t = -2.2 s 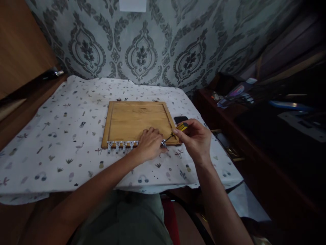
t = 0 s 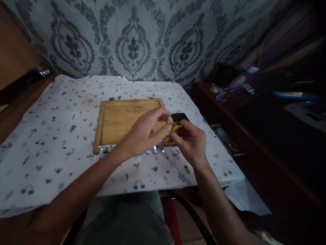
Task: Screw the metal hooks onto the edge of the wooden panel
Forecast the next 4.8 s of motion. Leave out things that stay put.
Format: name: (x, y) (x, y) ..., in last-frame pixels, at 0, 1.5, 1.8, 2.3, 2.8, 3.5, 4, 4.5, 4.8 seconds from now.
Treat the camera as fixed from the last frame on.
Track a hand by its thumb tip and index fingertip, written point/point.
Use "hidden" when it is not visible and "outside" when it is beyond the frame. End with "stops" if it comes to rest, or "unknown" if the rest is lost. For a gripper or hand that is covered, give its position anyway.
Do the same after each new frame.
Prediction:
yellow and black screwdriver: (174, 128) hidden hidden hidden hidden hidden (163, 140) stops
left hand: (171, 127)/(172, 122) (180, 124)/(191, 127) (180, 125)/(193, 123) (183, 121)/(193, 125) (200, 118)/(201, 125) (193, 112)/(190, 117) (200, 112)/(193, 121) (195, 114)/(192, 120) (192, 101)/(188, 109)
right hand: (163, 130)/(172, 134) (162, 150)/(163, 143) (163, 149)/(163, 145) (163, 149)/(163, 145) (162, 149)/(163, 146) (161, 149)/(161, 148) stops

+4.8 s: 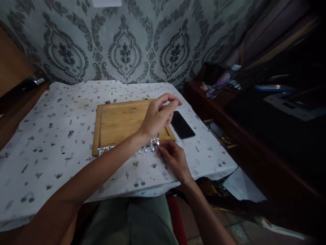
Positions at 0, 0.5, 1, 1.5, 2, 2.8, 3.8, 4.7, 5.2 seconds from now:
yellow and black screwdriver: (158, 135) hidden hidden hidden (167, 135) hidden hidden (160, 133) (157, 137)
left hand: (181, 99)/(178, 106) (182, 106)/(178, 113) (187, 108)/(179, 115) (190, 110)/(181, 117) (206, 116)/(191, 127) (194, 107)/(185, 120) (186, 117)/(188, 120) (186, 113)/(187, 119) (177, 98)/(174, 110)

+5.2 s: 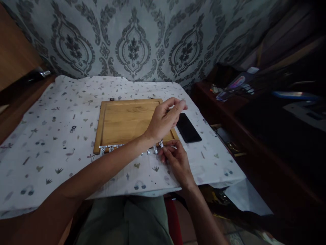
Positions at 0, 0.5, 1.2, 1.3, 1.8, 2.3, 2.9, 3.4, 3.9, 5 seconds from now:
yellow and black screwdriver: (162, 140) (163, 139) (163, 139) (164, 134) (164, 135) (164, 136) (164, 135) (164, 136) (174, 122) (133, 125)
left hand: (188, 99)/(184, 112) (184, 103)/(182, 114) (188, 102)/(184, 112) (189, 104)/(187, 114) (200, 112)/(190, 121) (190, 107)/(188, 118) (189, 109)/(189, 119) (191, 111)/(190, 120) (185, 122)/(181, 128) (157, 148)/(154, 147)
right hand: (161, 146)/(167, 147) (161, 147)/(167, 146) (161, 146)/(166, 146) (161, 146)/(166, 146) (160, 147)/(166, 146) (161, 146)/(165, 144) (161, 145)/(164, 141) (160, 146)/(159, 138) (161, 145)/(163, 136) (163, 145)/(162, 141)

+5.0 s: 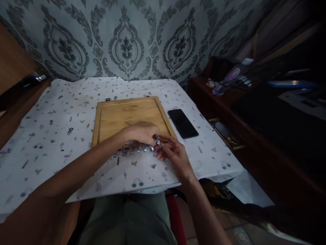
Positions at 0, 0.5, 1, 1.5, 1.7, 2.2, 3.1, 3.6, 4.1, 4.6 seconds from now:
yellow and black screwdriver: (129, 124) (129, 125) (129, 126) (126, 125) (132, 126) (153, 130) (157, 135) (159, 133) stops
left hand: (154, 145)/(151, 144) (151, 139)/(153, 144) (150, 138)/(151, 143) (149, 134)/(154, 139) (150, 130)/(156, 134) (163, 92)/(164, 109) (173, 99)/(172, 112) (185, 103)/(175, 112) (184, 106)/(179, 114) (186, 115)/(187, 118)
right hand: (159, 142)/(158, 138) (164, 147)/(164, 136) (167, 146)/(163, 128) (169, 145)/(162, 130) (169, 145)/(161, 129) (169, 146)/(162, 130) (168, 145)/(162, 131) (167, 146)/(161, 130) (166, 146)/(159, 134) (156, 148)/(159, 144)

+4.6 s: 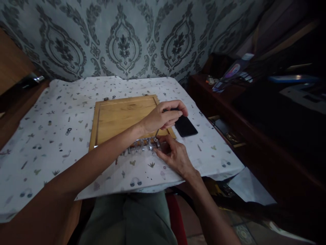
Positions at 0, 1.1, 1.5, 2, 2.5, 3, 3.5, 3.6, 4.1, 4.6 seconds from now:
yellow and black screwdriver: (157, 132) (157, 133) (157, 134) (158, 129) (156, 135) (167, 107) (155, 134) hidden hidden hidden
left hand: (183, 113)/(184, 116) (186, 114)/(187, 117) (185, 113)/(187, 116) (178, 114)/(180, 114) (184, 94)/(177, 110) (185, 97)/(175, 111) (178, 95)/(174, 111) (173, 95)/(171, 112) (174, 93)/(172, 112) (177, 96)/(173, 114)

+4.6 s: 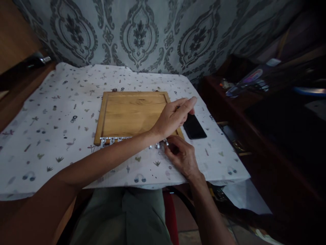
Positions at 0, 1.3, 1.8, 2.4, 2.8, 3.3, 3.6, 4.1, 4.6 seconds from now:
yellow and black screwdriver: hidden hidden (171, 130) (170, 130) (168, 123) (171, 131) (184, 109) (170, 132) (179, 109)
left hand: (198, 95)/(190, 114) (208, 108)/(199, 116) (197, 114)/(207, 115) (201, 105)/(202, 111) (186, 100)/(185, 102) (201, 115)/(212, 114) (204, 107)/(195, 108) (207, 109)/(208, 116) (199, 100)/(192, 113)

